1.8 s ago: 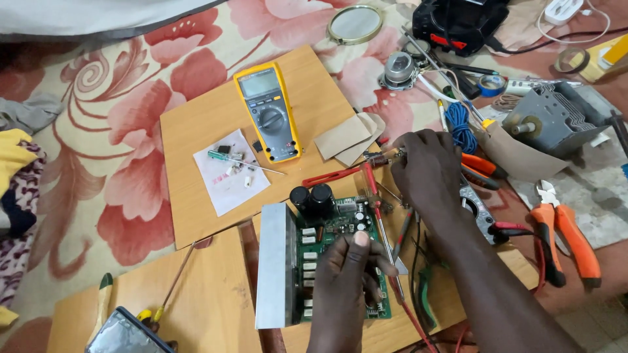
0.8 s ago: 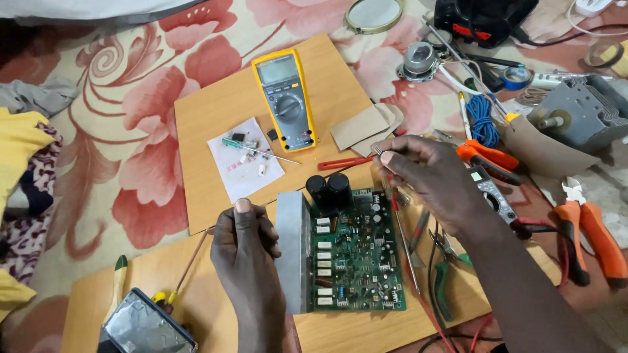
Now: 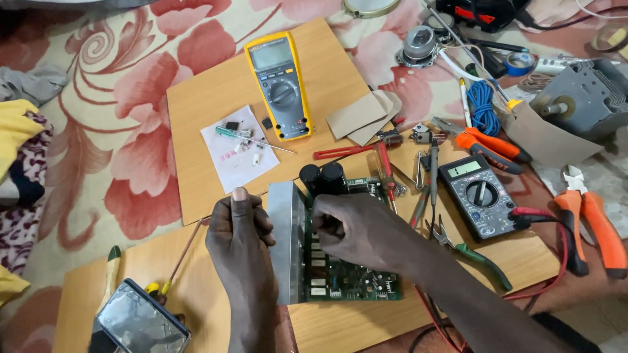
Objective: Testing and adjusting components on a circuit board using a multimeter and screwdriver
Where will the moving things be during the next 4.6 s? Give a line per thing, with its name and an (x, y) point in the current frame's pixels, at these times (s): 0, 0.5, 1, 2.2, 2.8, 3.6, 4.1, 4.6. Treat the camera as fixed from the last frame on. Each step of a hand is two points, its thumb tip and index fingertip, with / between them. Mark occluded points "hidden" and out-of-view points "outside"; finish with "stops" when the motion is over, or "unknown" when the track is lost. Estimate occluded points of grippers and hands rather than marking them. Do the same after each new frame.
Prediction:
small black transistor with metal tab: (337, 184) (313, 212) hidden (304, 199) hidden hidden hidden hidden
left hand: (235, 192)/(260, 207) (237, 192)/(262, 205) (238, 193)/(262, 204) (287, 192)/(288, 193) (269, 188)/(270, 192) stops
right hand: (322, 240)/(320, 230) (316, 223)/(310, 219) (322, 243)/(311, 228) (313, 202)/(308, 191) (311, 222)/(317, 213) (309, 229)/(307, 210) (307, 224)/(307, 209) (314, 221)/(306, 207)

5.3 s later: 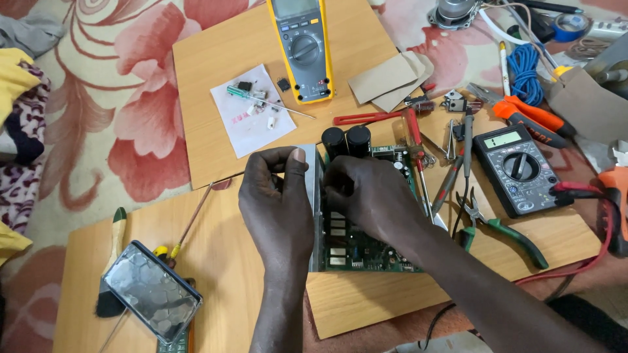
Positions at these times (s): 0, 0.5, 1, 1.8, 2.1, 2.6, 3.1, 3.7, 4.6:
small black transistor with metal tab: hidden hidden hidden (348, 148) (345, 147) (327, 145) (339, 147) stops
left hand: (292, 150)/(292, 154) (291, 150)/(291, 153) (291, 150)/(292, 154) (340, 155)/(339, 150) (344, 155)/(347, 151) (322, 152)/(328, 154) (334, 157)/(338, 148) stops
right hand: (325, 193)/(324, 173) (326, 192)/(322, 165) (325, 191)/(324, 165) (357, 151)/(356, 143) (357, 161)/(357, 153) (357, 160)/(351, 145) (374, 156)/(354, 133) (366, 163)/(348, 142) (373, 163)/(347, 147)

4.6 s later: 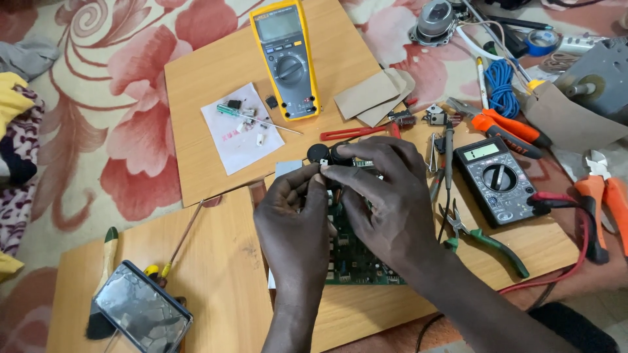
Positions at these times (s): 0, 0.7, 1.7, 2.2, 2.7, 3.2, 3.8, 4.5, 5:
left hand: (316, 176)/(322, 168) (314, 176)/(320, 167) (314, 176)/(320, 167) (315, 174)/(320, 165) (317, 175)/(324, 167) (316, 173)/(323, 167) (315, 173)/(321, 165) (325, 182)/(335, 165) (327, 184)/(336, 164)
right hand: (353, 179)/(326, 165) (354, 178)/(327, 164) (362, 178)/(328, 154) (365, 171)/(338, 157) (358, 175)/(326, 156) (352, 177)/(324, 161) (356, 177)/(325, 168) (342, 166)/(341, 163) (344, 176)/(342, 153)

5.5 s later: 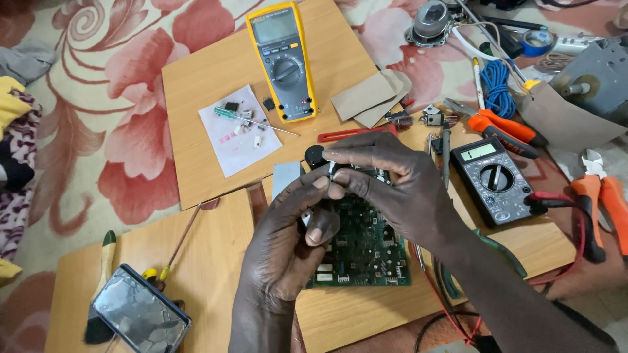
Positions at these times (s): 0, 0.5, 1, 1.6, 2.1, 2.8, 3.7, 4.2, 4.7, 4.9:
small black transistor with metal tab: (332, 170) (334, 171) (325, 160) (344, 157) (322, 195) hidden hidden hidden hidden hidden
left hand: (323, 188)/(336, 170) (326, 188)/(338, 172) (314, 172)/(298, 148) (255, 167)/(255, 155) (247, 177)/(247, 165) (249, 174)/(251, 164) stops
right hand: (340, 177)/(327, 151) (343, 177)/(348, 167) (344, 171)/(333, 159) (351, 166)/(346, 158) (327, 195)/(322, 187) (321, 209)/(319, 199) (339, 214)/(310, 190) (339, 213)/(315, 187) (331, 211)/(320, 194) (332, 211)/(322, 190)

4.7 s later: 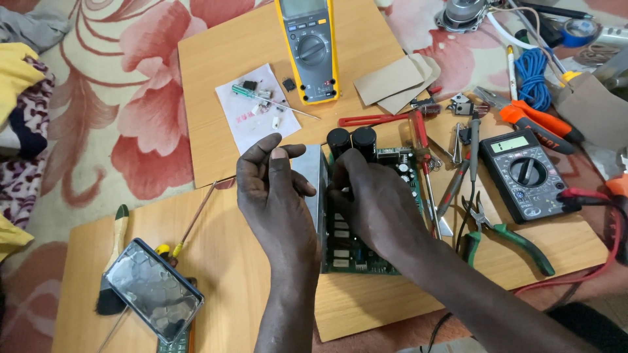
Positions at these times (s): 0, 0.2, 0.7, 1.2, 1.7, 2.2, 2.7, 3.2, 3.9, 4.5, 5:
small black transistor with metal tab: hidden hidden hidden hidden (336, 182) (371, 140) (363, 156) (369, 154) (386, 143) (391, 136) (387, 148)
small silver metal heatsink clip: hidden hidden hidden hidden hidden (329, 180) (339, 177) (371, 171) (383, 159) (368, 148) (373, 150)
left hand: (275, 152)/(280, 142) (275, 153)/(279, 143) (275, 151)/(280, 142) (276, 153)/(281, 142) (272, 147)/(280, 152) (301, 147)/(313, 150) (305, 153)/(300, 147) (341, 169)/(348, 173) (386, 170)/(376, 149) (359, 160)/(370, 139) (363, 160)/(371, 138)
right hand: (351, 197)/(341, 178) (352, 198)/(343, 175) (349, 202)/(342, 180) (334, 200)/(343, 185) (344, 179)/(333, 166) (386, 145)/(387, 133) (376, 165)/(379, 154) (381, 164)/(381, 151) (401, 151)/(400, 141) (401, 148)/(406, 133) (391, 160)/(395, 144)

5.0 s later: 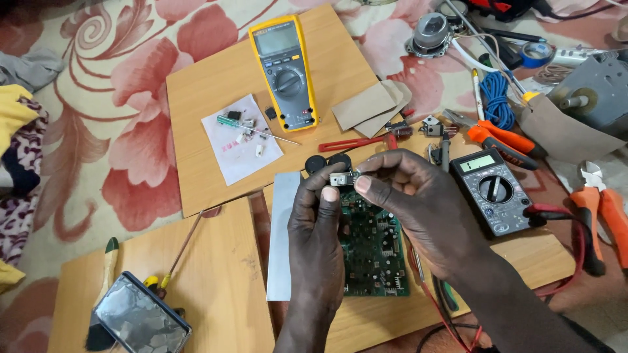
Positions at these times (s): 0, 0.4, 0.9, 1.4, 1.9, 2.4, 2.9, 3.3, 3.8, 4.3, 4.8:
small black transistor with metal tab: (356, 175) (348, 183) (349, 185) (351, 188) (350, 185) (345, 187) (341, 187) (330, 183) (342, 183) (347, 186) (353, 191)
small silver metal heatsink clip: (341, 179) (343, 182) (345, 184) (349, 187) (346, 185) (339, 185) (337, 185) (323, 181) (334, 180) (340, 184) (351, 190)
left hand: (331, 190)/(340, 168) (336, 191)/(348, 171) (344, 194)/(347, 178) (348, 194)/(350, 178) (347, 194)/(348, 175) (337, 191)/(348, 184) (335, 189)/(349, 187) (323, 192)/(330, 177) (336, 191)/(339, 169) (342, 188)/(343, 169) (354, 197)/(352, 174)
right hand: (360, 187)/(365, 171) (361, 188)/(371, 175) (359, 186)/(368, 179) (359, 189)/(366, 179) (356, 186)/(361, 181) (362, 185)/(355, 179) (349, 192)/(346, 190) (371, 177)/(373, 172) (347, 218)/(339, 206) (382, 166)/(386, 162) (377, 180)/(377, 173)

